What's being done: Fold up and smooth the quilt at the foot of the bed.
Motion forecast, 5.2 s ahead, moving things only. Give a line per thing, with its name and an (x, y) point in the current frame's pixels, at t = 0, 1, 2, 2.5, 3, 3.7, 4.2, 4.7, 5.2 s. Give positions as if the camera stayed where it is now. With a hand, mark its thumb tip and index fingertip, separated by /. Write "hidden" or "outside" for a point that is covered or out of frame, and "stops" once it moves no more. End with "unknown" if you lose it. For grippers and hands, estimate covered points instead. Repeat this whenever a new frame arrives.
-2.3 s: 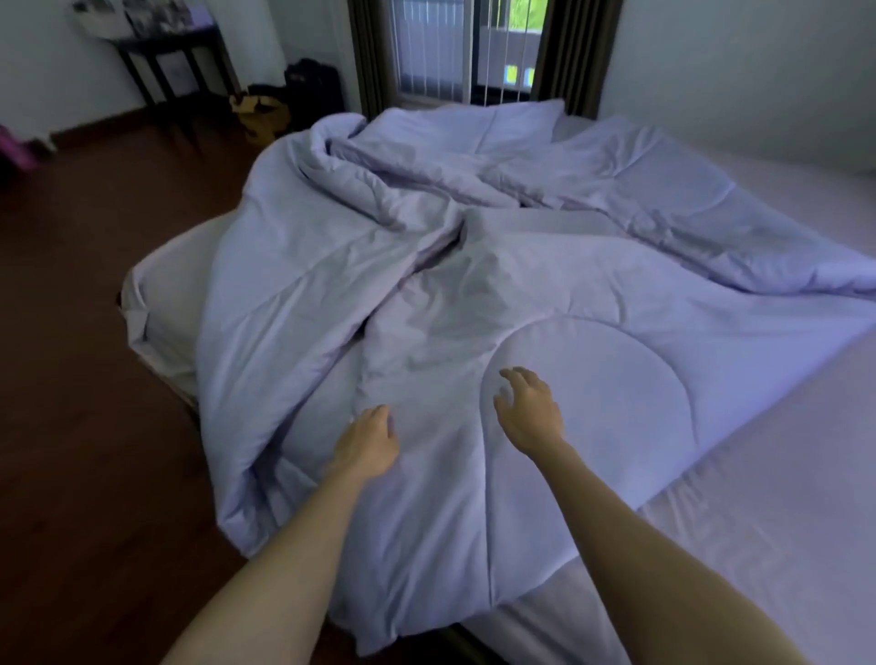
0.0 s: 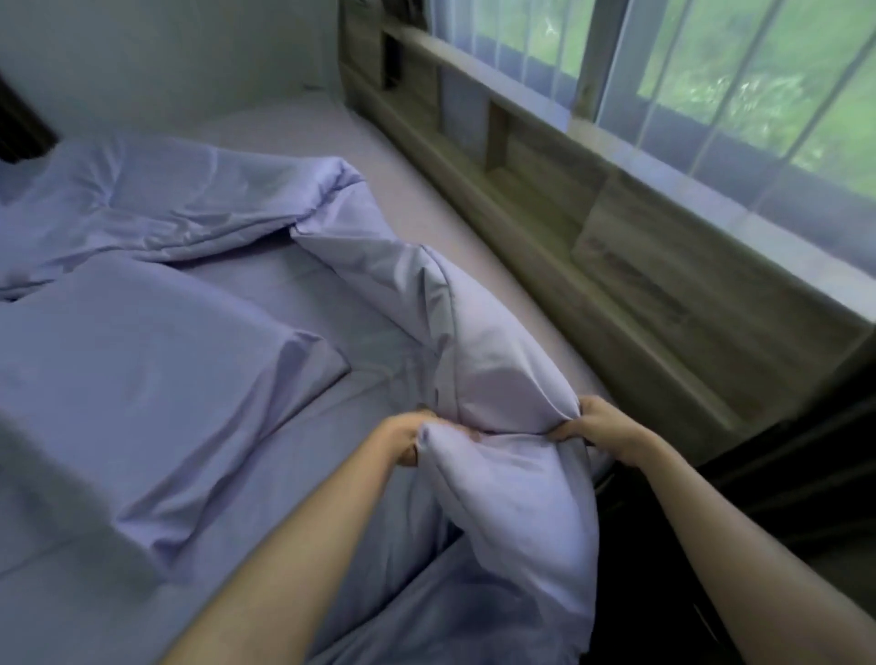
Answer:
lavender quilt: (315, 411) (374, 381) (372, 358) (349, 378) outside outside outside outside outside
left hand: (481, 424)/(474, 427) (523, 393)/(520, 370) (457, 391)/(418, 379) (418, 418)/(393, 402) (74, 500)/(85, 477) outside outside outside outside
right hand: (550, 444)/(546, 428) (632, 345)/(617, 335) (543, 230)/(547, 228) (524, 288)/(522, 279) (214, 382)/(200, 368) outside outside outside outside

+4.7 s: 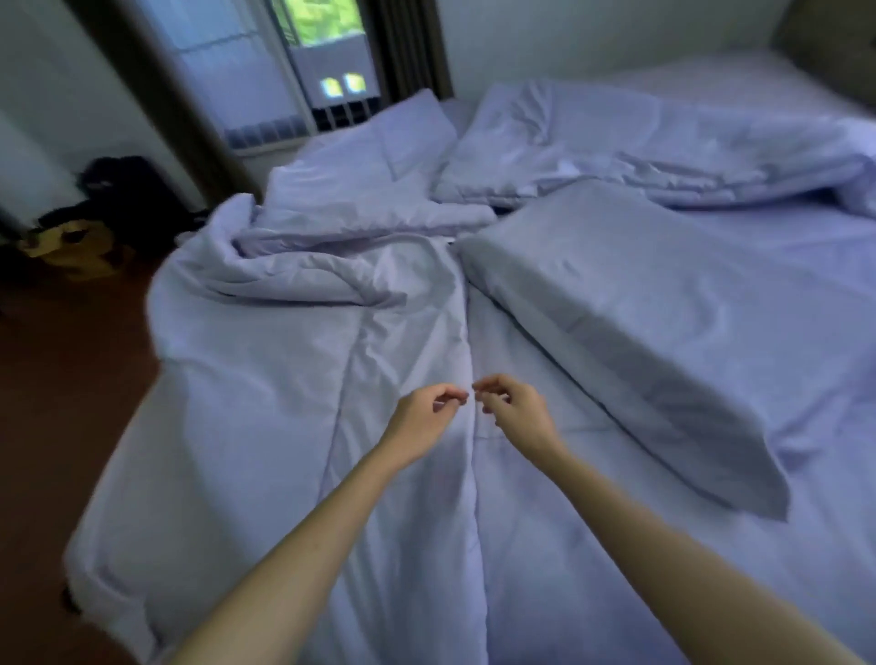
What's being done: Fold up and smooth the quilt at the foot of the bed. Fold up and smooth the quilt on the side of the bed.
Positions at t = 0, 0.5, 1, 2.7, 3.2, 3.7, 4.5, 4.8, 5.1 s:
lavender quilt: (452, 343) (452, 378) (423, 406) (251, 410) (229, 434) (451, 294) stops
left hand: (451, 407)/(466, 403) (455, 462)/(465, 447) (299, 419)/(309, 400) unknown
right hand: (485, 400)/(474, 394) (415, 534)/(449, 503) outside (170, 593)/(196, 570) (144, 626)/(182, 584) (35, 646)/(56, 610) outside outside outside

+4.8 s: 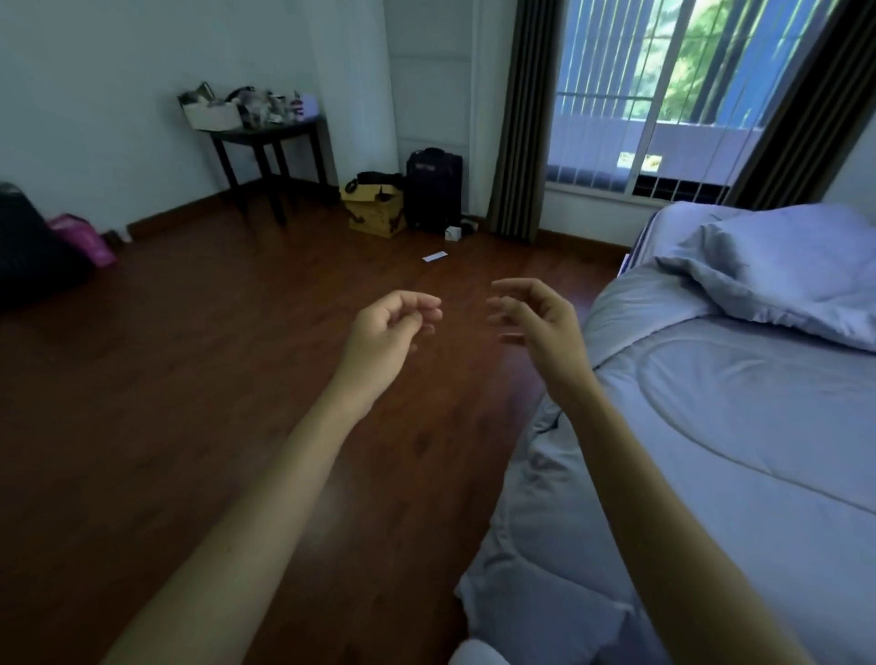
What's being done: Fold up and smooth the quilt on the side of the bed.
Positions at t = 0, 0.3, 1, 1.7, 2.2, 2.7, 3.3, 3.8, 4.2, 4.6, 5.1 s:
lavender quilt: (739, 398) (739, 398) (739, 398) (739, 398) (739, 398) outside (832, 384) (808, 342) (810, 320) (788, 340) (756, 304)
left hand: (416, 313)/(440, 303) (450, 241)/(467, 235) (538, 136)/(550, 133) (681, 163)/(686, 162) (738, 209)/(743, 216) (739, 238)/(742, 242) (724, 228)/(748, 234) (640, 174)/(639, 177) (659, 189)/(657, 193) (690, 205)/(704, 193) (648, 184)/(657, 180)
right hand: (504, 301)/(493, 289) (515, 250)/(507, 239) (591, 144)/(588, 140) (742, 196)/(764, 195) (757, 265)/(773, 277) (726, 276)/(734, 295) (640, 223)/(645, 224) (690, 212)/(702, 218) (681, 221)/(691, 229) (687, 233)/(699, 241) (683, 231)/(702, 236)

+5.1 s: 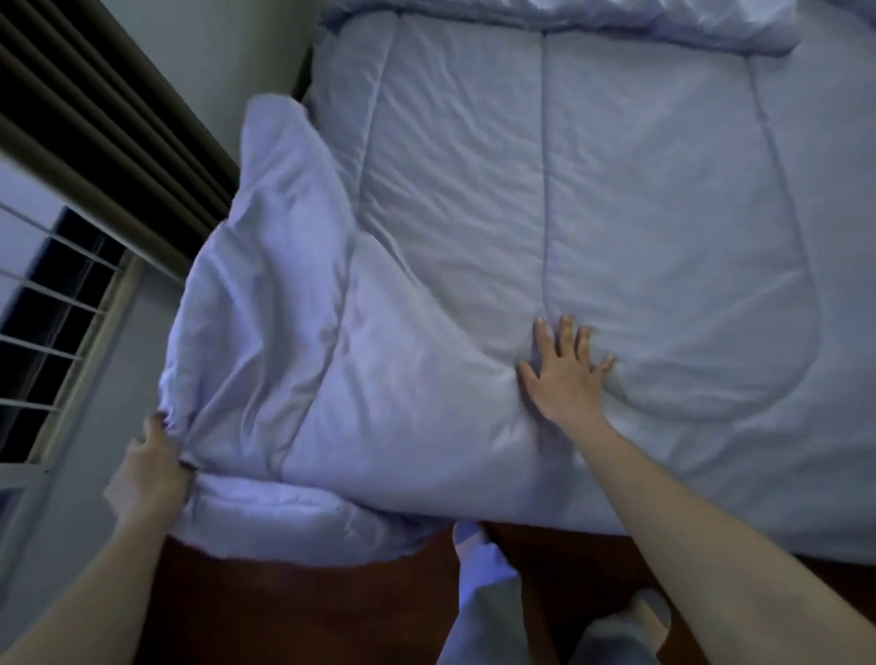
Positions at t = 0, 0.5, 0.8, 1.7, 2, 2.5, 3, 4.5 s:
lavender quilt: (534, 247) (533, 243) (420, 146) stops
left hand: (187, 459)/(163, 429) (250, 439)/(238, 429) (265, 384)/(277, 358) unknown
right hand: (523, 362)/(544, 319) (505, 366)/(523, 327) (449, 338)/(448, 309) outside outside outside outside outside

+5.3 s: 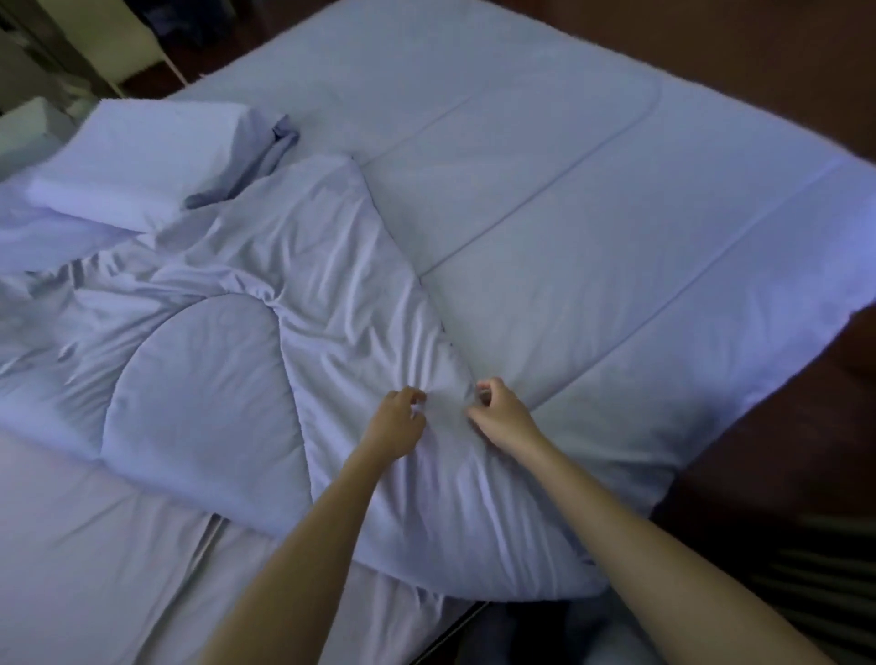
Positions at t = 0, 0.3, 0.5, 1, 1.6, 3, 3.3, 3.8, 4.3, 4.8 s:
lavender quilt: (438, 274) (428, 295) (430, 294) (359, 316) (207, 436) (75, 546) (85, 533) (138, 522) (149, 502) (223, 485)
left hand: (414, 414)/(417, 398) (401, 362)/(376, 337) (392, 379)/(388, 339) (96, 535)/(77, 522) outside outside outside outside outside outside
right hand: (461, 414)/(474, 393) (418, 468)/(407, 436) (398, 542)/(378, 527) outside/(323, 635) outside outside outside outside outside (326, 598)/(348, 548)

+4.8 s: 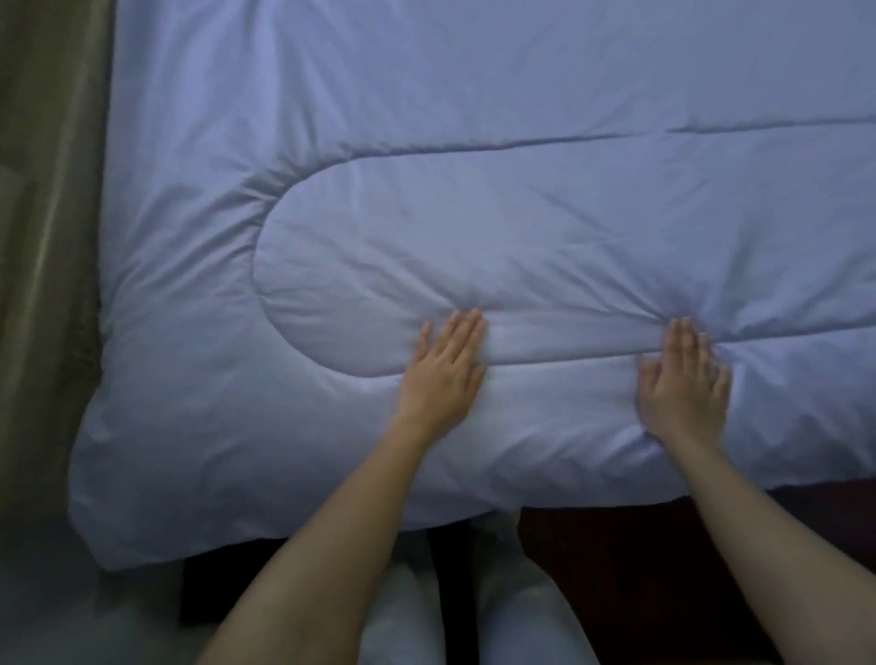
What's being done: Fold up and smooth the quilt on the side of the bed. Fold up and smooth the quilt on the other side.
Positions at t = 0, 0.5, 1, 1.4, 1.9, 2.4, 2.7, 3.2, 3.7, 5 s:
lavender quilt: (493, 219) (512, 215) (580, 197) (601, 170) (574, 115) (574, 115) (574, 115) (574, 115) (574, 115) outside
left hand: (468, 363)/(461, 322) (262, 365)/(212, 355) (643, 354)/(629, 316) (476, 379)/(433, 334) (532, 357)/(528, 340) unknown
right hand: (660, 362)/(691, 335) (429, 266)/(420, 234) (778, 314)/(801, 289) (644, 375)/(669, 341) (793, 388)/(777, 378) unknown

